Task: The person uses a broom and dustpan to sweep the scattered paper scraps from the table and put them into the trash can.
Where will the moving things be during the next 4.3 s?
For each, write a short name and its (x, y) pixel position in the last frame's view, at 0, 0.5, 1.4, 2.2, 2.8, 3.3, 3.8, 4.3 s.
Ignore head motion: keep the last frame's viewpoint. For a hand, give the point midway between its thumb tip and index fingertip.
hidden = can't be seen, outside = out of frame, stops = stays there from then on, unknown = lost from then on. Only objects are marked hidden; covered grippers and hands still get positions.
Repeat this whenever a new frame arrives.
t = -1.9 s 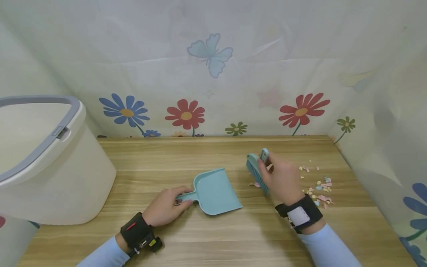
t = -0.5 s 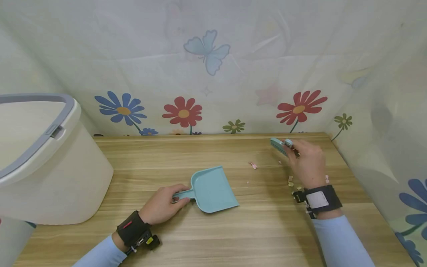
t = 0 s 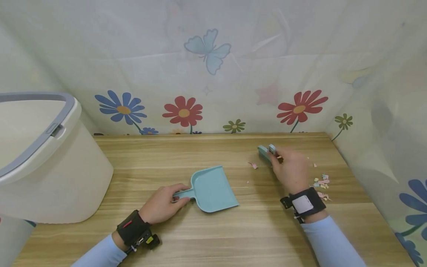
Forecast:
small blue hand broom: (266, 154) (246, 167) (260, 178) (244, 163) (237, 175) (248, 175) (252, 178) (233, 180)
pastel paper scraps: (254, 165) (248, 181) (246, 182) (235, 181) (235, 185) (233, 187) (233, 187) (229, 191)
right hand: (272, 151) (252, 159) (260, 162) (249, 161) (240, 175) (251, 167) (252, 168) (232, 170)

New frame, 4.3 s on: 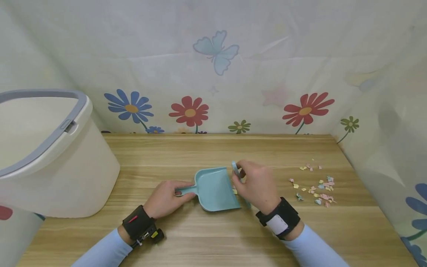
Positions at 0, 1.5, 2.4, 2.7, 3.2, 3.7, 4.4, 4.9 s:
small blue hand broom: (238, 180) (241, 182) (239, 179) (251, 177) (258, 176) (239, 179) (297, 160) (275, 166)
pastel paper scraps: (235, 191) (221, 189) stops
right hand: (237, 170) (242, 169) (244, 164) (254, 162) (261, 163) (247, 164) (302, 152) (279, 157)

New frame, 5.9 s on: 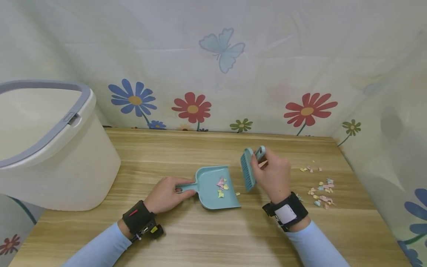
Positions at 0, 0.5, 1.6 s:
small blue hand broom: (249, 167) (238, 171) (255, 182)
right hand: (256, 155) (243, 156) (269, 166)

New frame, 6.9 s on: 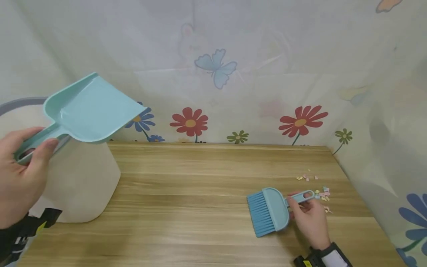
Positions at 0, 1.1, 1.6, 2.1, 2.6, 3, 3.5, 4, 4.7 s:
light blue dustpan: hidden (205, 187) (209, 197) stops
small blue hand broom: (274, 210) (273, 210) (273, 210) (312, 209) (344, 223) (316, 212) (274, 191) (256, 185) (252, 166)
pastel paper scraps: (324, 196) (324, 196) (324, 196) (324, 196) (324, 196) (304, 202) hidden hidden (243, 182)
right hand: (289, 195) (290, 195) (290, 194) (327, 196) (351, 206) (314, 193) (271, 173) (253, 167) (256, 163)

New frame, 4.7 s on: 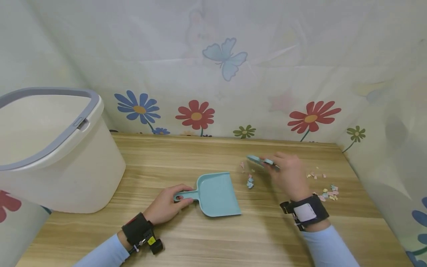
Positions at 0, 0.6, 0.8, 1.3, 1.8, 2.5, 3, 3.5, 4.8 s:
light blue dustpan: (217, 195) (217, 195) (217, 195) (217, 195) (217, 195) (215, 195) (216, 194) (216, 194) (204, 190)
small blue hand broom: (260, 163) (251, 177) (266, 176) (295, 174) (270, 168) (232, 180) (242, 178) (239, 184) (285, 206)
pastel paper scraps: (250, 179) (250, 183) (250, 186) (250, 186) (250, 186) (229, 186) (205, 190) (205, 190) (192, 186)
left hand: (198, 193) (198, 193) (198, 193) (199, 193) (198, 193) (197, 192) (198, 192) (198, 193) (185, 188)
right hand: (264, 160) (262, 176) (274, 170) (298, 162) (270, 166) (233, 171) (245, 163) (240, 171) (296, 186)

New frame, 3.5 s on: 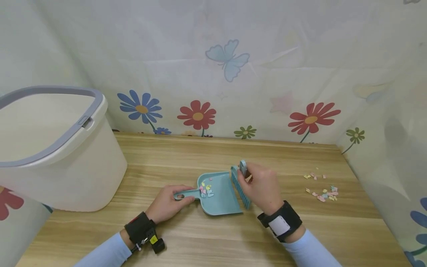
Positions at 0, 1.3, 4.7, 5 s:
light blue dustpan: (218, 194) (205, 189) hidden hidden
small blue hand broom: (240, 184) (285, 206) (301, 215) (301, 215)
pastel paper scraps: (206, 189) (194, 185) hidden hidden
left hand: (199, 192) (187, 187) unknown
right hand: (242, 171) (297, 185) (317, 195) (319, 195)

